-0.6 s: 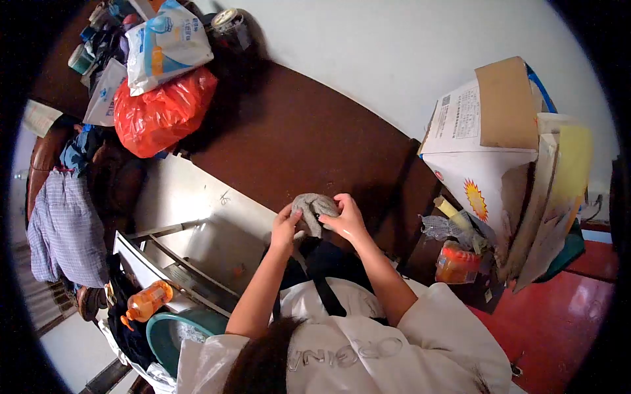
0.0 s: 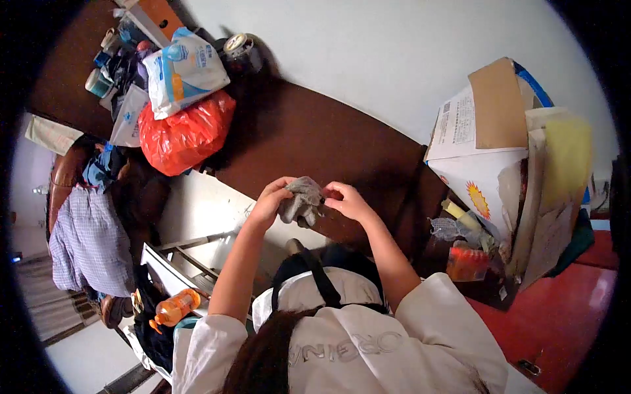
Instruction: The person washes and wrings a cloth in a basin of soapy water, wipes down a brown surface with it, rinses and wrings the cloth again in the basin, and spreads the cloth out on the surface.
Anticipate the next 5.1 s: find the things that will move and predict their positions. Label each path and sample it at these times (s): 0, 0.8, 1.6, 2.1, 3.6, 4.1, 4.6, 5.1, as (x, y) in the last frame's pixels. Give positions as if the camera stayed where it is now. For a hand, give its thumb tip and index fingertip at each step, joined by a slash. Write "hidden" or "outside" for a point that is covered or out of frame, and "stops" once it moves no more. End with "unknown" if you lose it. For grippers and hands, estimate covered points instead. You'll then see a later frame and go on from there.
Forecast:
grey cloth: (302, 200) (314, 184) (311, 209) (263, 172) (326, 190) (327, 191) (342, 140) (330, 198)
left hand: (290, 196)/(301, 183) (282, 186)/(276, 166) (275, 156)/(277, 154) (268, 169)/(282, 151) (278, 175)/(268, 151) (290, 197)/(289, 199) (309, 193)/(303, 190) (308, 211)/(293, 201)
right hand: (326, 207)/(323, 190) (349, 167)/(353, 162) (346, 219)/(346, 218) (293, 175)/(291, 157) (375, 193)/(394, 178) (358, 215)/(353, 219) (360, 135)/(356, 133) (340, 222)/(341, 221)

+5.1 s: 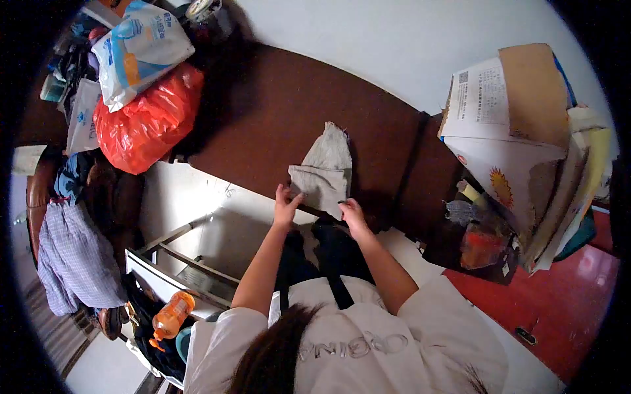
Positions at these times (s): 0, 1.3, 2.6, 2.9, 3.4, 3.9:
grey cloth: (324, 175) (321, 171) (364, 119) (360, 144) (371, 136) (311, 97)
left hand: (300, 194)/(281, 182) (296, 200)/(286, 189) (269, 173)/(252, 167) unknown
right hand: (337, 202)/(338, 200) (347, 200)/(365, 179) (356, 120)/(371, 106) (350, 151)/(363, 135) (361, 133)/(385, 122) (296, 99)/(308, 78)

